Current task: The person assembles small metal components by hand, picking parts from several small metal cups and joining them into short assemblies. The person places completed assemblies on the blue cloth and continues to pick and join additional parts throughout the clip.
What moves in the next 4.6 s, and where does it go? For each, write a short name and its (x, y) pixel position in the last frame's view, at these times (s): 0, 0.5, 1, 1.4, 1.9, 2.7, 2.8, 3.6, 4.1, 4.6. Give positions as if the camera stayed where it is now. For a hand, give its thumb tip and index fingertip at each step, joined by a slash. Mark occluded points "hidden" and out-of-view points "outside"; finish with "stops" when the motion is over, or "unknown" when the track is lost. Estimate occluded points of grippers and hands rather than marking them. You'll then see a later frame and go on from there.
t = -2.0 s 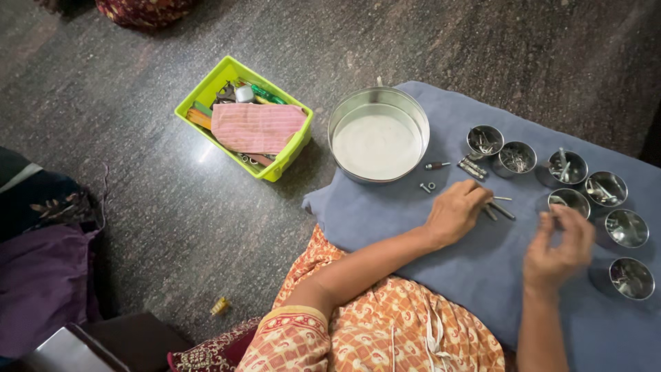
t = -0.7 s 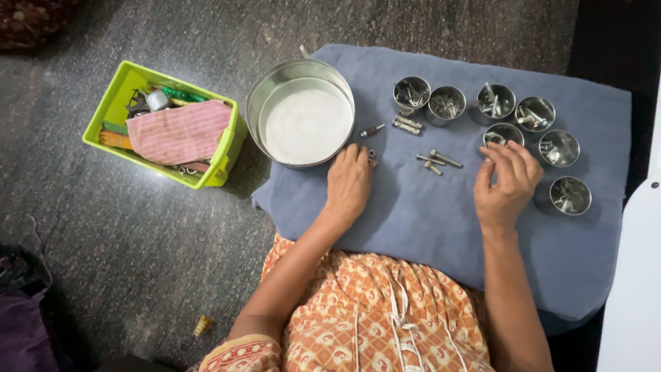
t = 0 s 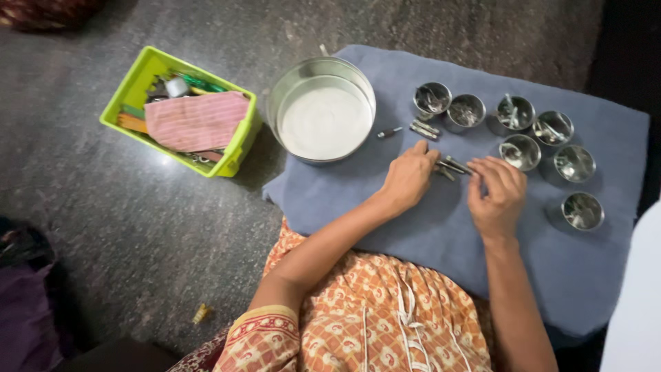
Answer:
silver hex nut: (420, 171) (442, 184) (493, 165) (480, 169) (459, 174) (459, 174) (459, 174) (461, 175) stops
left hand: (430, 167)/(433, 162) (442, 179)/(447, 174) (439, 163)/(442, 148) (445, 175)/(450, 165) (448, 175)/(454, 166) (436, 182)/(451, 163) (442, 178)/(453, 167) (448, 175)/(452, 163) stops
right hand: (475, 173)/(472, 165) (453, 184)/(452, 173) (493, 166)/(499, 157) (480, 169)/(484, 160) (462, 180)/(463, 170) (456, 175)/(458, 164) (455, 178)/(458, 166) (457, 177)/(463, 168) (462, 178)/(471, 169) (463, 177)/(465, 166)

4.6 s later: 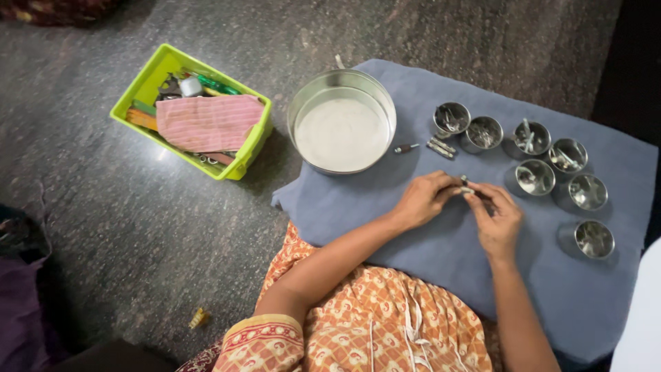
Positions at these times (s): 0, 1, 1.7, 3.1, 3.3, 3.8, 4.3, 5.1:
silver hex nut: (471, 191) (467, 196) (473, 198) (492, 191) (482, 195) (479, 198) (478, 195) (469, 198)
right hand: (470, 195)/(473, 184) (467, 199)/(471, 189) (465, 197)/(473, 192) (485, 194)/(491, 185) (474, 197)/(482, 188) (472, 201)/(480, 190) (471, 200)/(480, 189) (466, 201)/(473, 191)

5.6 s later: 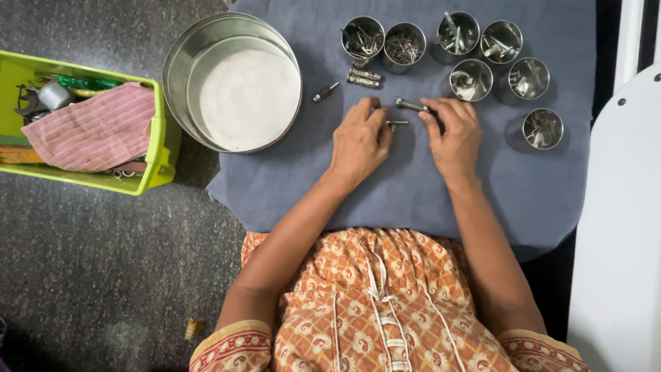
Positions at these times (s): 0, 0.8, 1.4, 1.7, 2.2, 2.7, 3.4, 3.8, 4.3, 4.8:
large thick hex bolt: (411, 104) (409, 112) (404, 113) (404, 112) (402, 112) (387, 108) (387, 108) hidden hidden hidden
silver hex nut: (426, 109) (426, 112) (417, 109) (420, 109) (418, 111) (418, 107) (409, 112) hidden hidden hidden
left hand: (386, 126)/(388, 110) (390, 122)/(396, 108) (388, 125)/(394, 108) (387, 124)/(392, 107) (385, 124)/(392, 106) (398, 130)/(387, 125) (383, 137)/(379, 124) (395, 107)/(401, 78) (443, 61)/(453, 44) (434, 75)/(453, 50)
right hand: (422, 112)/(426, 100) (427, 110)/(420, 99) (420, 113)/(420, 100) (420, 113)/(420, 99) (417, 113)/(417, 104) (417, 112)/(415, 100) (411, 116)/(408, 105) (409, 124)/(409, 113) (414, 135)/(414, 123) (415, 140)/(412, 127)

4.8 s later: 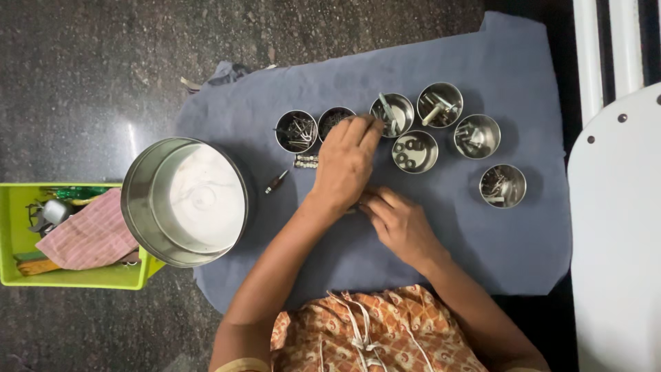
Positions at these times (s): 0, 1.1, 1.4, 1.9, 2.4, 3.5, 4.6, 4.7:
long threaded bolt: (433, 114) (433, 114) (433, 114) (433, 114) hidden (442, 97) stops
left hand: (368, 147)/(379, 118) (370, 116)/(380, 96) (383, 136)/(385, 132) (391, 135)/(392, 127) (417, 126)/(411, 120) (417, 119)/(417, 115) (416, 118)/(419, 112) (411, 120)/(415, 112)

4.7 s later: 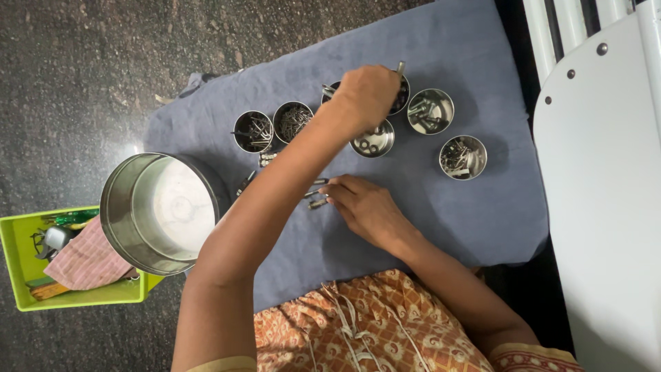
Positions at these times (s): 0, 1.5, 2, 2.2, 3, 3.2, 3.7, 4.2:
silver hex nut: hidden (331, 178) (326, 176) (324, 169) (337, 169) (322, 170) (309, 175) (342, 187)
slim dark steel bolt: hidden (301, 173) (306, 171) (308, 168) (318, 179) (305, 180) (300, 174) (285, 164)
long threaded bolt: (400, 70) (371, 78) stops
left hand: (377, 102)/(381, 94) (299, 176)/(296, 160) (301, 172)/(298, 160) (305, 171)/(303, 162) (316, 185)/(310, 174) (300, 185)/(294, 176) (296, 181)/(288, 173) (281, 174)/(281, 164)
right hand: (334, 201)/(327, 191) (333, 187)/(332, 172) (327, 184)/(327, 168) (326, 178)/(326, 162) (337, 174)/(335, 162) (318, 168)/(325, 163) (308, 179)/(312, 157) (332, 179)/(333, 163)

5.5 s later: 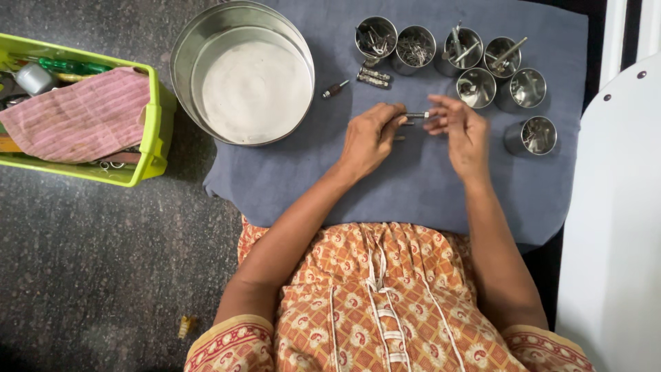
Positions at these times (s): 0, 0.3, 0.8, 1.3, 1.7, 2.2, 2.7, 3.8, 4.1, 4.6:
silver hex nut: (427, 115) (427, 117) (427, 120) (424, 125) (419, 112) (418, 123) (416, 121) (394, 124) (390, 127) (472, 107)
slim dark steel bolt: (414, 115) (414, 116) (414, 119) (414, 124) (406, 112) (407, 121) (403, 120) (387, 101) (351, 82) (369, 99)
left hand: (402, 118)/(403, 109) (400, 119)/(402, 110) (401, 123)/(405, 111) (397, 132)/(408, 114) (399, 117)/(399, 107) (398, 121)/(395, 118) (395, 116)/(394, 114) (375, 98)/(374, 99) (337, 86)/(347, 90) (364, 95)/(365, 94)
right hand: (453, 107)/(427, 112) (453, 115)/(427, 113) (424, 128)/(427, 111) (429, 120)/(422, 136) (422, 113)/(416, 107) (417, 123)/(419, 119) (413, 125)/(418, 111) (408, 125)/(412, 117) (389, 127)/(401, 123) (453, 111)/(462, 102)

